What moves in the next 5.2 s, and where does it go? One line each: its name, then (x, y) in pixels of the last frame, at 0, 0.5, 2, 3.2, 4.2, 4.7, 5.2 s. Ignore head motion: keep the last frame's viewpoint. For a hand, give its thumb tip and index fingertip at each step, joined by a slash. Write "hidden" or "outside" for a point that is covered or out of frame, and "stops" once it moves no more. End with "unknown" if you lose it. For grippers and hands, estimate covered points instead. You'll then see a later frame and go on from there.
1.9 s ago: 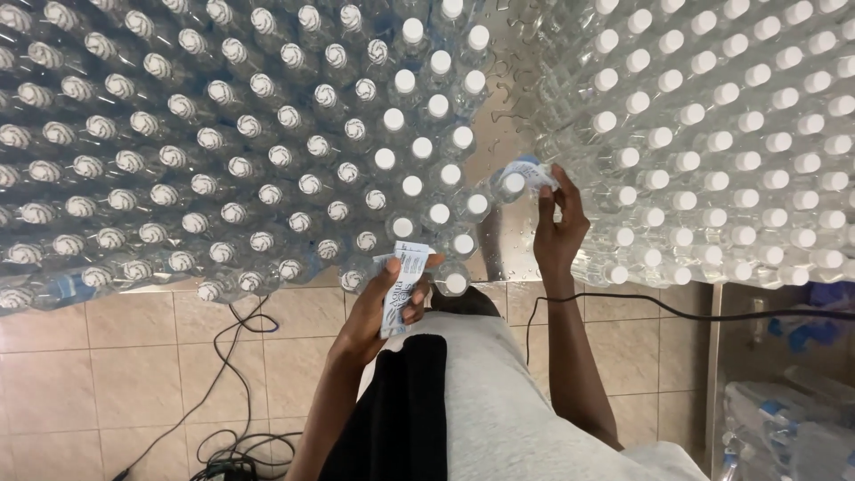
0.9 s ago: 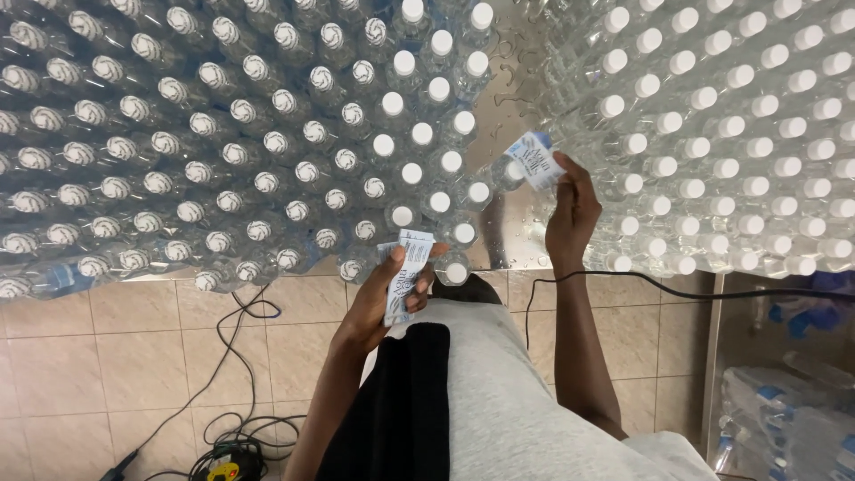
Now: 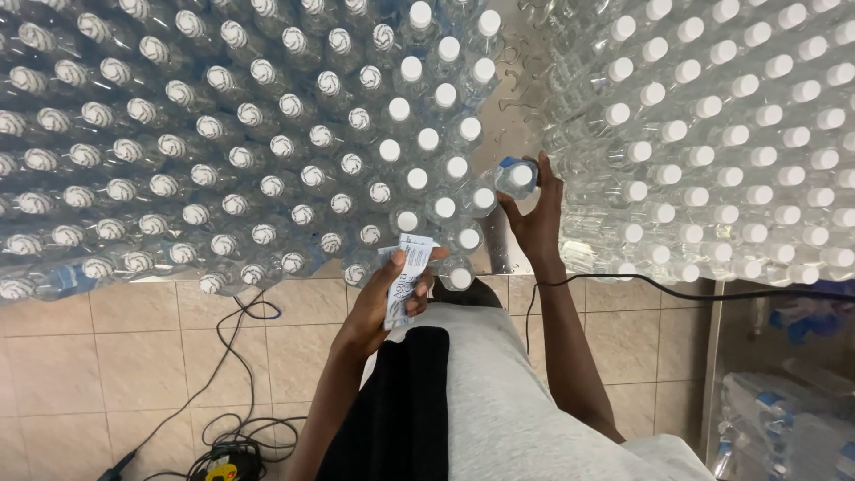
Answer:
stack of blue and white label sleeves: (406, 279) (407, 281) (415, 275) (437, 280) (428, 283) (433, 288) (421, 291)
clear water bottle with white cap: (513, 180) (505, 183) (464, 168) (484, 162) stops
blue and white label sleeve: (518, 174) (502, 185) hidden hidden hidden hidden hidden
blue and white label sleeve: hidden hidden hidden hidden (526, 189) (529, 182) (505, 191)
left hand: (398, 251)/(440, 253) (397, 255)/(437, 252) (413, 249)/(448, 251) (434, 247)/(482, 262) (426, 254)/(466, 262) (432, 262)/(468, 263) (417, 264)/(456, 270)
right hand: (497, 197)/(546, 155) (487, 200)/(522, 151) (483, 190)/(485, 164) (502, 242)/(517, 203) (540, 194)/(542, 179) (502, 201)/(552, 164) (488, 204)/(525, 168)

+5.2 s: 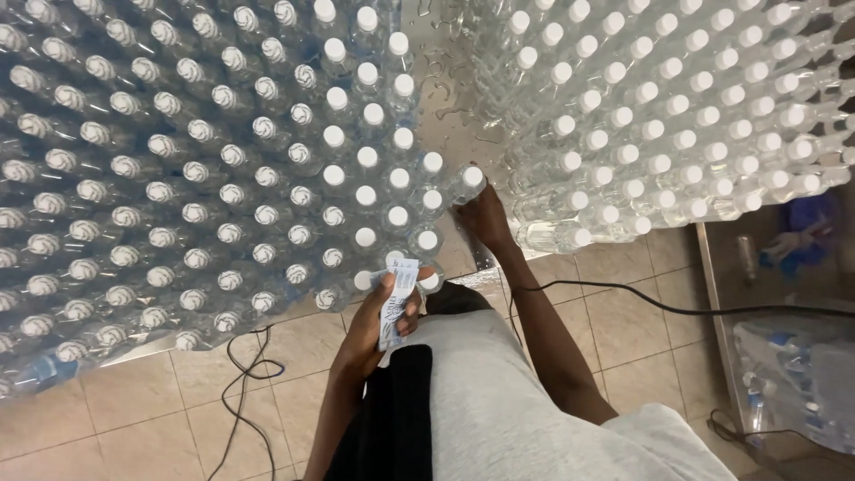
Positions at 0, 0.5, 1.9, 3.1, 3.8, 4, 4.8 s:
stack of blue and white label sleeves: (397, 301) (392, 301) (357, 288) (417, 277) (403, 284) (402, 282) (397, 279)
clear water bottle with white cap: (465, 184) (464, 146) (399, 13) stops
clear water bottle with white cap: hidden hidden (463, 22) (478, 161) (478, 161) (478, 161) (476, 154)
left hand: (386, 275)/(427, 273) (377, 276)/(419, 271) (340, 261)/(385, 249) (408, 252)/(439, 267) (393, 256)/(440, 256) (392, 254)/(436, 256) (384, 250)/(428, 252)
right hand: (450, 207)/(474, 165) (451, 173)/(466, 146) (449, 33)/(458, 5) (431, 244)/(419, 215) (502, 144)/(506, 130) (501, 151)/(508, 140) (456, 172)/(494, 129)

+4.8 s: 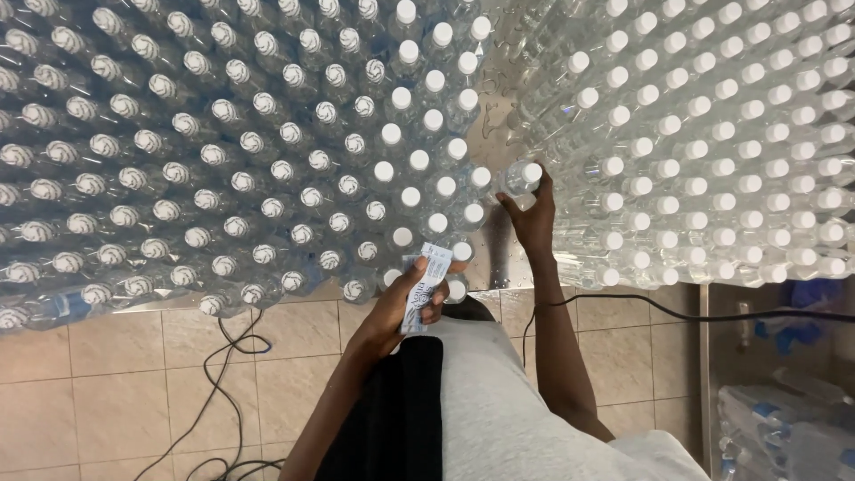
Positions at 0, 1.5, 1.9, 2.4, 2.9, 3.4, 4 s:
stack of blue and white label sleeves: (426, 286) (377, 291) (393, 277) (429, 284) (453, 292) (447, 288) (441, 281)
clear water bottle with white cap: (521, 180) outside outside outside hidden hidden hidden
clear water bottle with white cap: hidden hidden (558, 77) (512, 135) (521, 188) stops
blue and white label sleeve: (518, 183) outside hidden hidden hidden hidden hidden
blue and white label sleeve: hidden hidden hidden hidden hidden (494, 236) (530, 189)
left hand: (422, 256)/(459, 266) (360, 263)/(406, 260) (381, 244)/(428, 246) (422, 253)/(470, 263) (453, 253)/(486, 282) (448, 255)/(481, 278) (439, 254)/(480, 263)
right hand: (496, 194)/(541, 160) (467, 20)/outside (550, 76)/(580, 40) (514, 157)/(513, 124) (467, 283)/(478, 247) (504, 224)/(506, 208) (517, 201)/(543, 177)

